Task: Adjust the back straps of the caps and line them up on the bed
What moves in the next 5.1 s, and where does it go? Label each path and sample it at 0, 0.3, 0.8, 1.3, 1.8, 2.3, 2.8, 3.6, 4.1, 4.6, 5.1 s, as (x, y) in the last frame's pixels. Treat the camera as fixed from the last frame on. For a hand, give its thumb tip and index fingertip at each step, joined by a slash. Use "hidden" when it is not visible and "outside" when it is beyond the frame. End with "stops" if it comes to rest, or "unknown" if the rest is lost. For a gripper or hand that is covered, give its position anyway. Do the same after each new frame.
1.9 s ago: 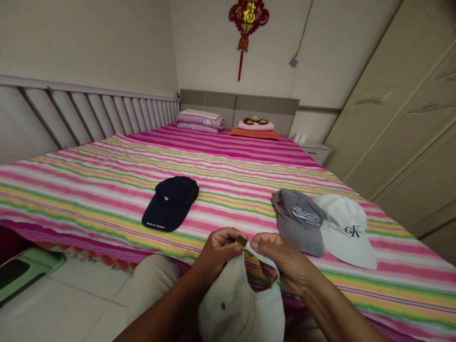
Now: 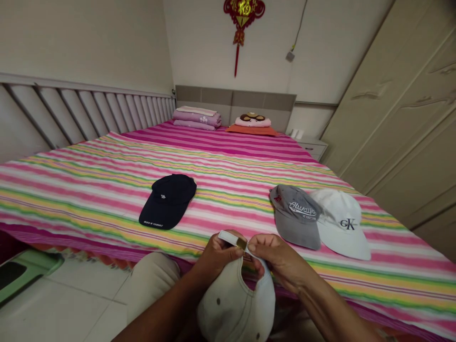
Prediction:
white cap with polo logo: (236, 299) (236, 300) (235, 301) (234, 302) (236, 305) (235, 300) (239, 295) (242, 267) (243, 255) (244, 246) (251, 249)
left hand: (245, 251)/(244, 244) (239, 244)/(243, 242) (238, 240)/(238, 240) unknown
right hand: (248, 245)/(252, 256) (247, 245)/(251, 257) (247, 246)/(250, 258) (245, 249)/(249, 256) (244, 247)/(249, 261) (260, 251)/(260, 263) (263, 246)/(259, 253) (297, 223)/(283, 238) unknown

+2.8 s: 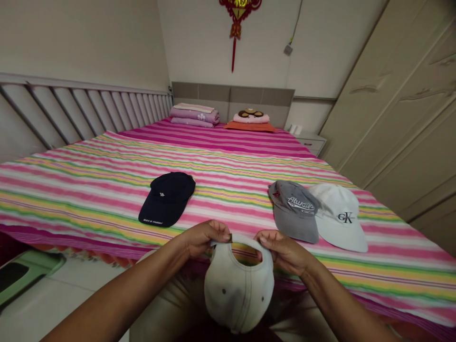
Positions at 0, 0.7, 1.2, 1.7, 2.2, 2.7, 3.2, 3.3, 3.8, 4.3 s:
white cap with polo logo: (239, 288) (241, 260) (243, 250) (244, 241) (251, 243) (246, 247) (254, 246) (254, 244) (250, 222) (255, 195)
right hand: (261, 241)/(258, 248) (294, 217)/(281, 232) unknown

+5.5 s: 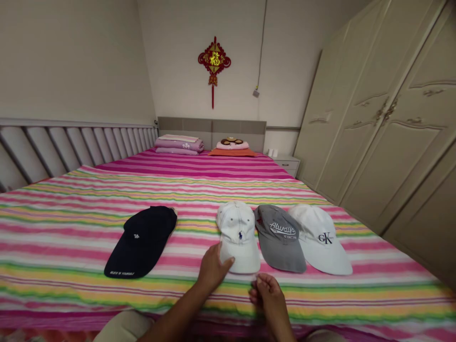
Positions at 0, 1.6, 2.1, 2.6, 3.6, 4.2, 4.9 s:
white cap with polo logo: (239, 237) (228, 242) stops
navy baseball cap: (142, 240) (141, 240) (156, 218) (200, 279) (193, 327) outside outside
left hand: (231, 258)/(223, 241) (126, 272)/(120, 279) (139, 271)/(134, 265) outside/(188, 319) (151, 287)/(155, 283) (169, 302)/(182, 290) (183, 290)/(185, 287)

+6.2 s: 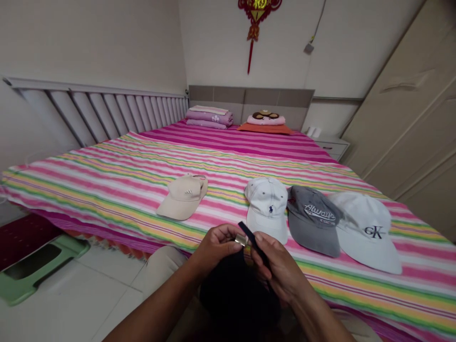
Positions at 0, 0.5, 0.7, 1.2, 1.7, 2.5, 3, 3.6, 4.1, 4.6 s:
left hand: (242, 246)/(243, 236) (232, 237)/(236, 231) (232, 240)/(237, 233) (233, 247)/(236, 237) (232, 247)/(236, 237) (236, 253)/(238, 241) (236, 252)/(238, 239) (238, 250)/(237, 238) (239, 254)/(239, 242) (234, 252)/(235, 242)
right hand: (254, 233)/(256, 254) (253, 241)/(256, 257) (252, 242)/(254, 255) (247, 246)/(250, 261) (249, 248)/(246, 258) (244, 246)/(246, 254) (242, 243)/(247, 255) (242, 243)/(247, 253) (244, 249)/(248, 251) (243, 253)/(247, 261)

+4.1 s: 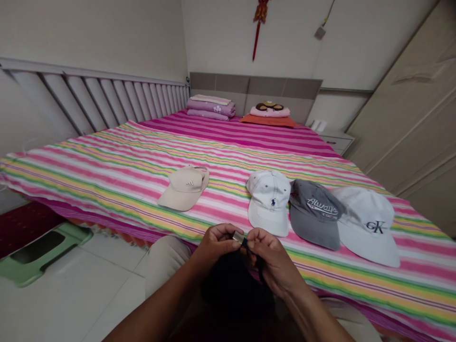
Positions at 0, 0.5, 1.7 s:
left hand: (242, 245)/(241, 234) (237, 243)/(238, 233) (233, 239)/(237, 239)
right hand: (247, 241)/(251, 242) (245, 244)/(249, 252) (243, 244)/(248, 252)

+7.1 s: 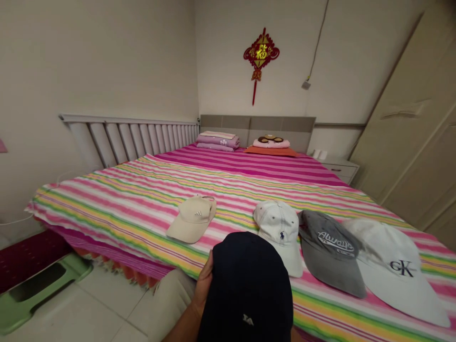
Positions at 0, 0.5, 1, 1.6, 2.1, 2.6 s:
navy baseball cap: (248, 294) (252, 292) (232, 267) (235, 217) (235, 224) (235, 225)
left hand: (216, 252)/(229, 248) (213, 300)/(228, 282) (209, 268)/(215, 245) (224, 222)/(224, 211) (222, 228)/(221, 218) (219, 229)/(217, 224)

